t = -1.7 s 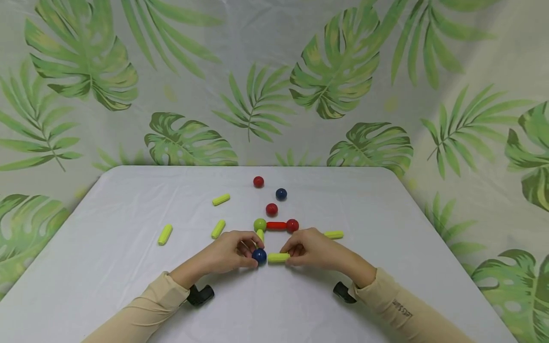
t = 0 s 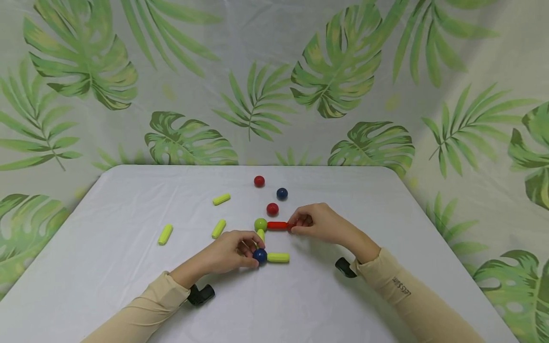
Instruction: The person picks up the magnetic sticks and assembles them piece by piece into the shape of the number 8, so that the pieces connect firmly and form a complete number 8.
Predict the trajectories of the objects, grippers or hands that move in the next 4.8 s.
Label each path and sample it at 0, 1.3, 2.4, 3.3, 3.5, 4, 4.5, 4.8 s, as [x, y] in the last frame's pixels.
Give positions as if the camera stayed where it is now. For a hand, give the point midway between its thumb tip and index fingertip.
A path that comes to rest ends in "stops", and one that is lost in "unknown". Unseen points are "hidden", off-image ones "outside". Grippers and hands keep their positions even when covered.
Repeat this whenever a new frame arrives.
blue magnetic ball: [282, 193] [282, 193] [282, 193] [299, 195] [302, 195] [308, 207] [307, 228] [305, 239]
right hand: [295, 228] [288, 191] [283, 193] [300, 194] [303, 196] [310, 207] [310, 228] [308, 240]

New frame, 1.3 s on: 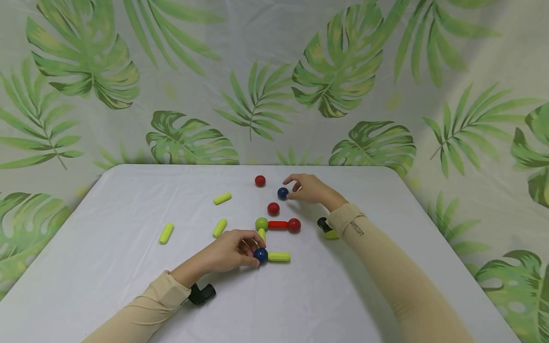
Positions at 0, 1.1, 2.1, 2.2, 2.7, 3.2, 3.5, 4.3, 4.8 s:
blue magnetic ball: [283, 193] [282, 193] [300, 194] [303, 195] [309, 206] [308, 227] [306, 239] [299, 254] [298, 255]
right hand: [289, 190] [284, 192] [301, 194] [304, 195] [311, 207] [311, 228] [309, 239] [302, 254] [300, 256]

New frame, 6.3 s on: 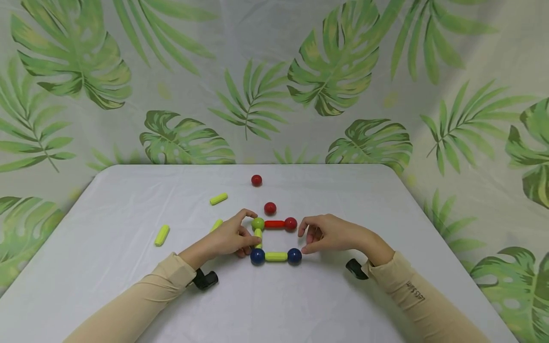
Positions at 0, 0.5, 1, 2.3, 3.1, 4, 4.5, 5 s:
yellow-green magnetic stick: [332, 234] [332, 234] [332, 234] [326, 232] [303, 235] [294, 236] stops
right hand: [306, 244] [324, 227] [333, 230] [331, 235] [307, 237] [299, 240] stops

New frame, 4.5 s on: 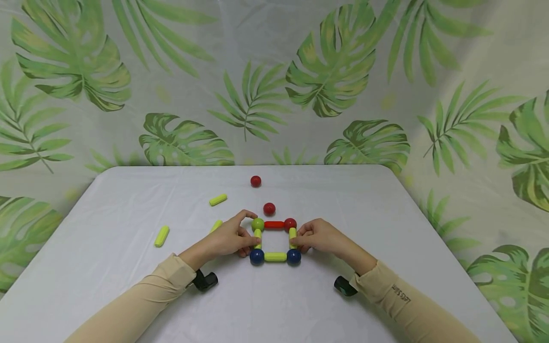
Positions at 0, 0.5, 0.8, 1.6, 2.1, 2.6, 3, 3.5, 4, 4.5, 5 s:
yellow-green magnetic stick: [216, 226] [216, 226] [216, 226] [216, 226] [216, 226] [216, 226] [216, 226] [216, 226] [216, 228] [217, 231] [229, 254]
left hand: [264, 229] [264, 229] [263, 229] [265, 227] [256, 222] [230, 215] [222, 222] [221, 227] [223, 226] [223, 229] [233, 254]
right hand: [297, 241] [296, 242] [296, 243] [299, 240] [299, 234] [286, 239] [276, 245] [267, 252] stops

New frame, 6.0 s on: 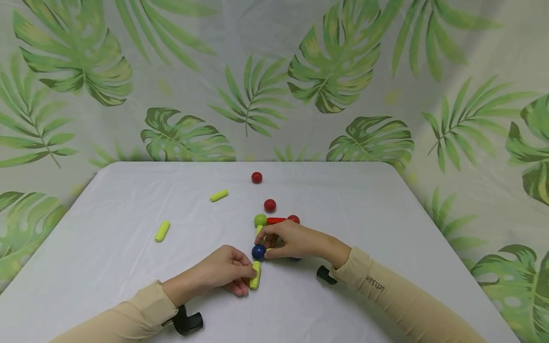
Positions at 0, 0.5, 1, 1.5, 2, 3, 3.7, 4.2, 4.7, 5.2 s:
yellow-green magnetic stick: [255, 274] [259, 272] [262, 270] [262, 271] [262, 271] [262, 271] [262, 271] [262, 263] stops
red magnetic ball: [270, 206] [270, 206] [270, 206] [270, 206] [270, 206] [270, 206] [269, 206] [280, 202] [281, 225] [273, 260]
left hand: [260, 274] [263, 271] [267, 270] [265, 267] [260, 253] [268, 251] [268, 249] [268, 244] stops
right hand: [265, 250] [266, 250] [269, 250] [269, 248] [275, 230] [274, 205] [273, 206] [283, 203] [284, 226] [277, 261]

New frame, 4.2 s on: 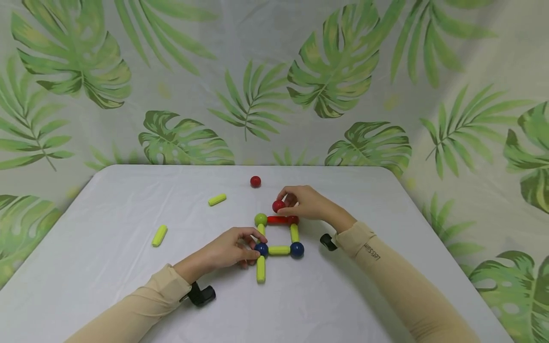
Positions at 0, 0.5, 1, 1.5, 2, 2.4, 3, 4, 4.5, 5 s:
red magnetic ball: [279, 207] [280, 229] [272, 265] [266, 281] [264, 286] stops
left hand: [267, 249] [267, 246] [266, 246] [266, 246] [266, 246] [266, 246] [267, 246] [263, 250] [265, 274] [267, 286]
right hand: [281, 208] [283, 231] [276, 266] [270, 282] [267, 286] [266, 286] [266, 286] [270, 282] [274, 250] [270, 218]

